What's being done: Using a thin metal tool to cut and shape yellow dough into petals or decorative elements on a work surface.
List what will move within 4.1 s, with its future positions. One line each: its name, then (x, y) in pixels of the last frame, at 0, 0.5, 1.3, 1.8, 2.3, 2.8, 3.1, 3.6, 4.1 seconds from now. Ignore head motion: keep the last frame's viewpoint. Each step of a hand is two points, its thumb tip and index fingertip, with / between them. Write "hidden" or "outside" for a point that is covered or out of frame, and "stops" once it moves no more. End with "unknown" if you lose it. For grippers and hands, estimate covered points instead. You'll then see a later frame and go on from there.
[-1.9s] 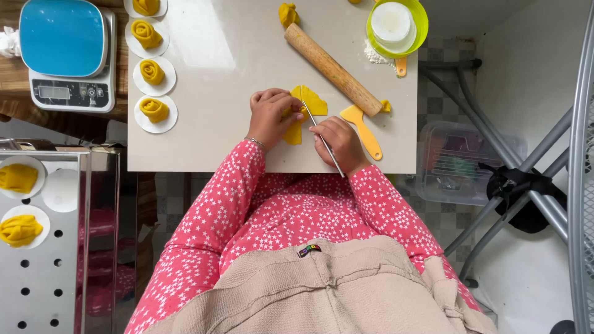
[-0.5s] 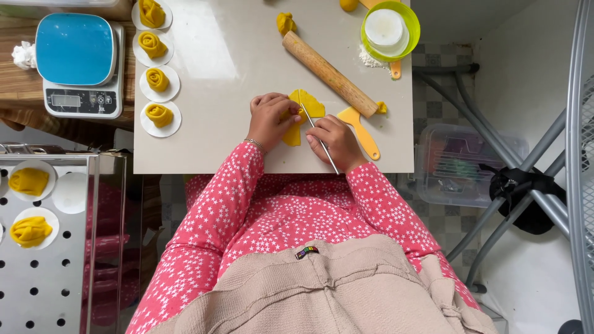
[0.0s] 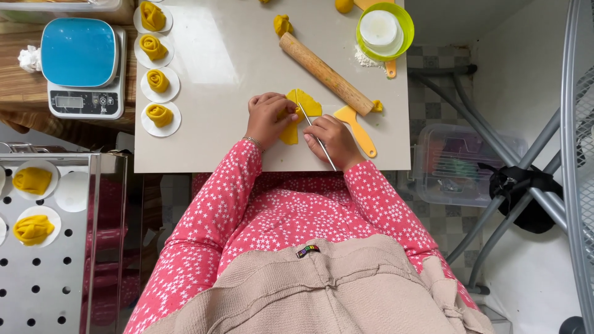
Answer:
thin metal rod: (317, 136) (320, 135) (314, 129) (313, 112) (317, 113) (319, 123) (311, 133) stops
right hand: (306, 135)/(305, 133) (312, 131)/(308, 128) (312, 127)/(303, 129) (316, 121)/(315, 118) (319, 119)/(309, 115) (318, 119)/(306, 120) (308, 137)/(306, 134) (312, 139)/(309, 133) (305, 145)/(303, 140)

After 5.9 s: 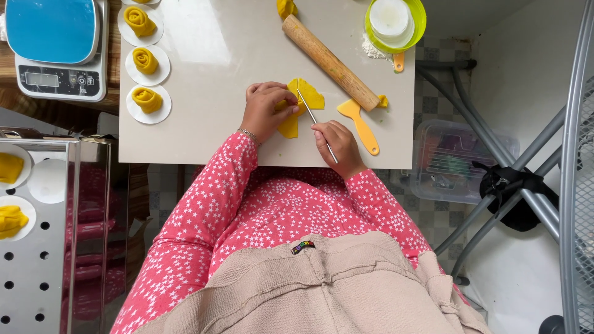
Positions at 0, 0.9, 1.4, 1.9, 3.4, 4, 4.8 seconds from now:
right hand: (318, 134)/(311, 130) (317, 137)/(309, 132) (318, 137)/(309, 131) (316, 136)/(311, 132) (316, 137)/(311, 134) (315, 138)/(309, 130) (322, 138)/(322, 135)

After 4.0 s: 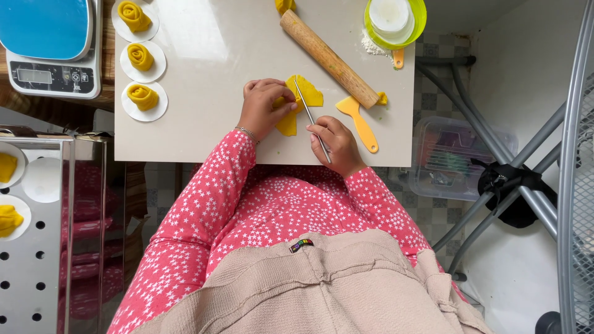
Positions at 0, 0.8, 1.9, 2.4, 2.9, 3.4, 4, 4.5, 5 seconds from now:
thin metal rod: (313, 122) (326, 131) (320, 149) (321, 149) (323, 147) (326, 147) (327, 144) stops
right hand: (314, 136)/(308, 128) (320, 136)/(321, 133) (311, 153)/(314, 149) (310, 152)/(312, 149) (310, 146)/(311, 142) (315, 139)/(311, 140) (318, 137)/(312, 140) stops

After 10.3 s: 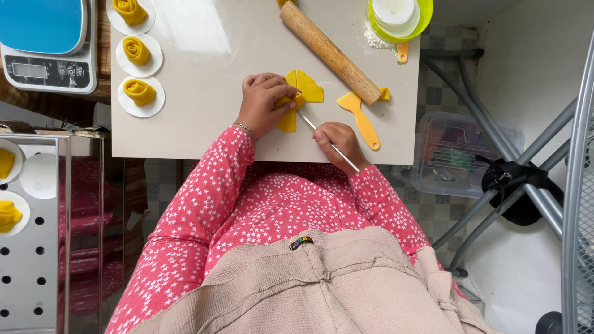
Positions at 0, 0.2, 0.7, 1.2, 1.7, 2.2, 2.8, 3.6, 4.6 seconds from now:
thin metal rod: (329, 141) (329, 139) (327, 139) (327, 137) (332, 137) (333, 137) (334, 135) (335, 133) (326, 121)
left hand: (294, 102)/(295, 93) (292, 101)/(295, 93) (292, 100)/(297, 94) (292, 100)/(297, 95) (293, 104)/(297, 95) (293, 104)/(297, 96) (292, 103)/(296, 95) (296, 108)/(296, 95) (278, 141)/(273, 111)
right hand: (319, 130)/(316, 141) (320, 129)/(317, 141) (320, 129)/(314, 140) (320, 128)/(315, 139) (325, 125)/(317, 139) (327, 123)/(319, 139) (330, 121)/(321, 136) (330, 119)/(320, 132) (332, 118)/(320, 114)

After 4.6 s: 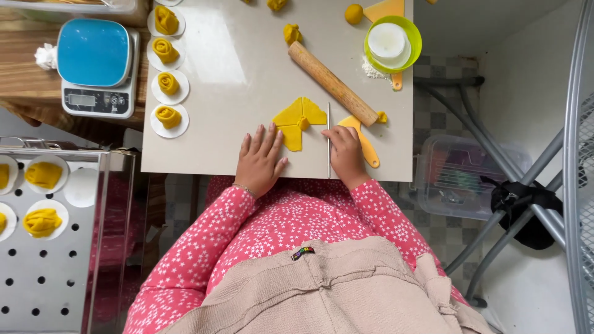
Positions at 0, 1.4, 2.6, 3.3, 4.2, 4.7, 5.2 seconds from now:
thin metal rod: (329, 140) (342, 110) (347, 117) stops
orange plastic scraper: (363, 140) (370, 125) stops
left hand: (286, 158)/(283, 132) (286, 160)/(276, 133) (281, 147)/(283, 134) (284, 131)/(284, 127) (283, 137)/(285, 140) (282, 146)/(281, 146) (285, 147)/(283, 138)
right hand: (334, 138)/(324, 134) (330, 131)/(328, 121) (295, 145)/(298, 141) (303, 141)/(304, 137) (308, 148)/(309, 147) (305, 153)/(306, 152) (330, 129)/(329, 128)

